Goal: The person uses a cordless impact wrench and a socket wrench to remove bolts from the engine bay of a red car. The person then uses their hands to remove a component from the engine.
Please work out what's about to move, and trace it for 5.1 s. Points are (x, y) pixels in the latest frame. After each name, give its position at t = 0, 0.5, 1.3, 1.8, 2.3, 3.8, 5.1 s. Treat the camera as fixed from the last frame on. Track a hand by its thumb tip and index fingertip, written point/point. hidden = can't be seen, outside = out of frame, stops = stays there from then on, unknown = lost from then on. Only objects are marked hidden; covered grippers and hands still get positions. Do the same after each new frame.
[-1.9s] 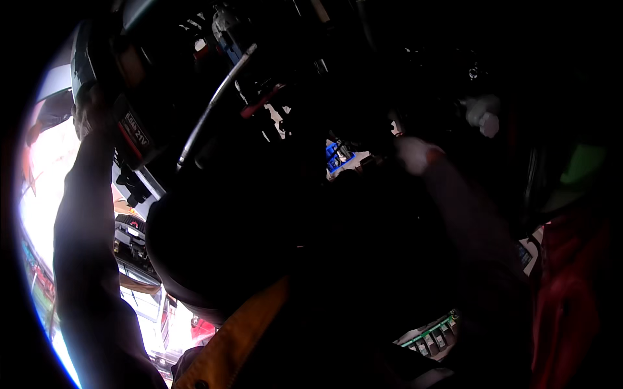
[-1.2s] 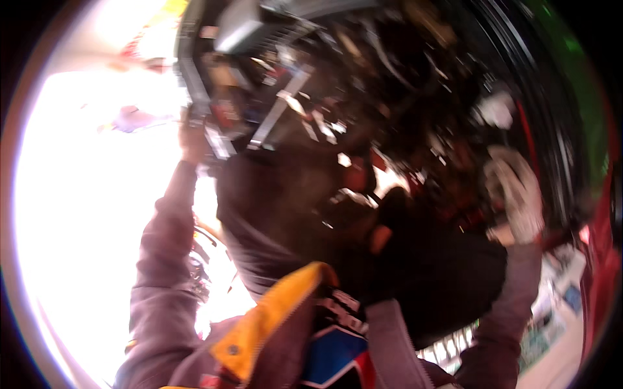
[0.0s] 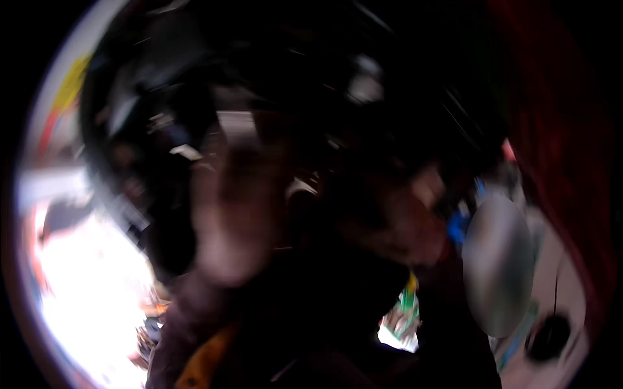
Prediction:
chrome extension bar with socket: (237, 131) (229, 189) (345, 210) (387, 202) (352, 140) (348, 137) (343, 136)
left hand: (287, 182)/(287, 150) (253, 198)/(257, 187) (353, 225)/(365, 191) (377, 210)/(376, 203) (363, 142)/(367, 145) (302, 206)/(301, 193) (303, 205)/(302, 193)
right hand: (402, 182)/(390, 163) (408, 258)/(412, 256) (417, 194)/(417, 180) (397, 177)/(400, 171) (382, 156)/(381, 144) (364, 132)/(369, 134) (361, 132)/(361, 126)

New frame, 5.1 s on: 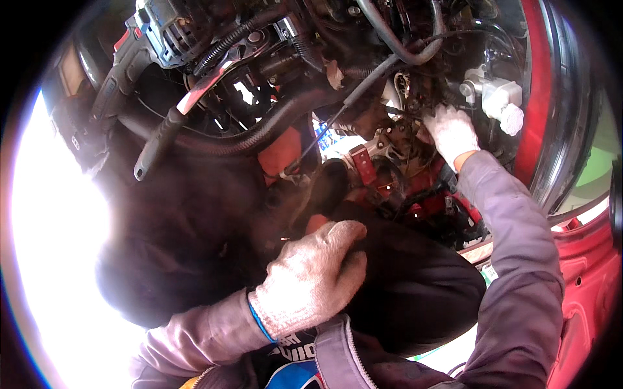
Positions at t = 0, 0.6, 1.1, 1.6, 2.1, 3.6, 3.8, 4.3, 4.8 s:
blue cordless impact wrench: (131, 58) (131, 58) (131, 58) (131, 58) (131, 58) (157, 58) (148, 29) (500, 223) (483, 206)
chrome extension bar with socket: (409, 115) (421, 122) (418, 120) (423, 123) (415, 118) hidden (536, 230) (496, 169) (468, 139)
left hand: (358, 259)/(360, 233) (359, 260)/(362, 235) (357, 259)/(359, 232) (362, 264)/(365, 237) (358, 264)/(363, 238) (160, 72)/(155, 23) (143, 65)/(129, 32) (470, 252)/(506, 181) (438, 157)/(434, 135)
right hand: (434, 126)/(436, 118) (440, 128)/(441, 127) (441, 134)/(444, 136) (441, 132)/(442, 134) (439, 129)/(442, 128) (479, 222)/(481, 182) (394, 361)/(392, 321) (484, 260)/(472, 212) (508, 186)/(490, 177)

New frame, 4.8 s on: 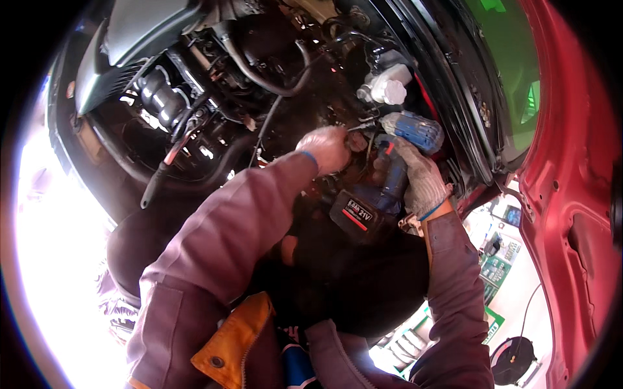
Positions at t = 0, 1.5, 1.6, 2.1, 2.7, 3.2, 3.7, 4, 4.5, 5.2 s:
blue cordless impact wrench: (392, 167) (388, 162) (390, 163) (391, 163) (393, 161) (402, 158) (387, 159) (386, 161) (388, 162) (392, 174)
chrome extension bar with socket: (361, 126) (342, 131) (343, 132) (345, 132) (348, 132) (349, 129) (334, 127) (334, 127) (335, 127) (333, 135)
left hand: (348, 152)/(344, 139) (376, 142)/(377, 129) (377, 143)/(378, 129) (379, 144)/(375, 127) (376, 141)/(374, 127) (383, 138)/(380, 124) (367, 135)/(365, 118) (367, 134)/(364, 120) (371, 134)/(365, 120) (381, 147)/(378, 128)
right hand: (403, 140)/(392, 144) (383, 146)/(380, 155) (385, 146)/(382, 155) (385, 144)/(381, 153) (385, 144)/(383, 151) (395, 135)/(392, 145) (378, 137)/(376, 146) (375, 142)/(373, 150) (378, 145)/(377, 152) (388, 153)/(384, 162)

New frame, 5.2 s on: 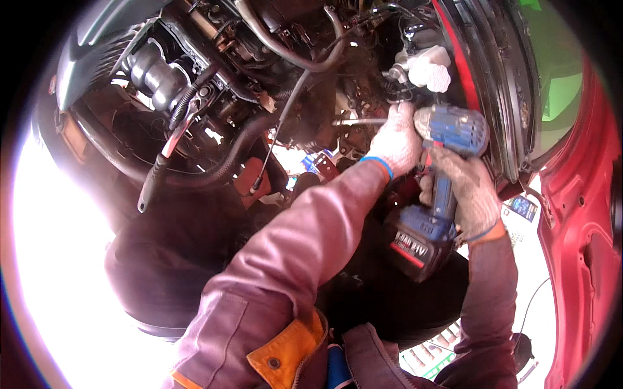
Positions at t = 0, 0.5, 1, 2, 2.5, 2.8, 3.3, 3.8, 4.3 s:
blue cordless impact wrench: (443, 177) (390, 214) (397, 214) (402, 204) (471, 244) (539, 330) (544, 312) (156, 87) (149, 105)
chrome extension bar with socket: (372, 122) (347, 151) (350, 152) (347, 147) (381, 136) (424, 132) (52, 277) (92, 344) (102, 315)
left hand: (418, 137)/(416, 115) (399, 179)/(391, 147) (396, 181)/(391, 151) (397, 164)/(386, 146) (446, 167)/(438, 143) (503, 209)/(504, 172) (118, 270)/(90, 261) (158, 357)/(135, 370) (171, 349)/(154, 355)
right hand: (440, 152)/(431, 160) (389, 181)/(385, 188) (395, 185)/(390, 190) (397, 178)/(393, 184) (488, 205)/(461, 205) (545, 310)/(548, 257) (545, 240)/(491, 164) (201, 31)/(176, 45) (165, 88)/(162, 94)

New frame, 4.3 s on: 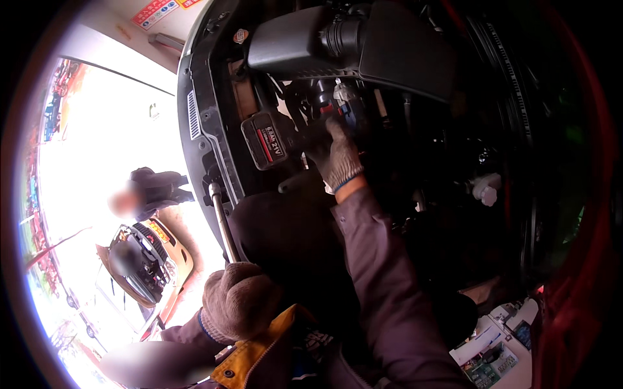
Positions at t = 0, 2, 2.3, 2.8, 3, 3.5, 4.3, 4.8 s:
blue cordless impact wrench: (319, 126) (312, 115) stops
chrome extension bar with socket: (225, 231) (476, 199) hidden hidden hidden hidden hidden hidden
ratchet wrench with black grip: (304, 179) (508, 269) (474, 242) (445, 237) (445, 235) (453, 233) (445, 234) (463, 254)
left hand: (271, 290)/(270, 282) (493, 232)/(505, 219) (471, 227)/(475, 218) (455, 226)/(453, 218) (451, 224)/(450, 216) (453, 228)/(448, 218) (466, 213)/(459, 214) (478, 213)/(476, 209)
right hand: (332, 123)/(325, 124) (497, 271)/(514, 240) (472, 243)/(484, 230) (444, 236)/(457, 230) (445, 232)/(454, 227) (452, 224)/(446, 221) (446, 235)/(437, 240) (459, 264)/(452, 267)

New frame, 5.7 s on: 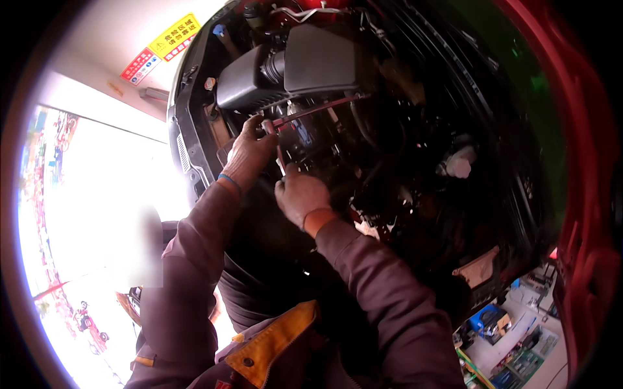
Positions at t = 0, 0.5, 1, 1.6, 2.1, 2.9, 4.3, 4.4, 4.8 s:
chrome extension bar with socket: (316, 108) (328, 101) stops
ratchet wrench with black grip: (282, 165) (271, 145) stops
left hand: (275, 133)/(266, 122) (249, 163)/(241, 144) (320, 213)/(329, 200) (335, 259)/(336, 249) (333, 255)/(335, 246) (345, 258)/(344, 250) (358, 258)/(373, 265) (352, 257)/(367, 265) (307, 209)/(307, 232)
right hand: (283, 184)/(295, 179) (265, 149)/(283, 148) (378, 231)/(384, 219) (533, 206)/(539, 202) (522, 188)/(527, 188) (530, 182)/(540, 189) (354, 291)/(357, 274) (346, 286)/(349, 271) (430, 295)/(432, 279)

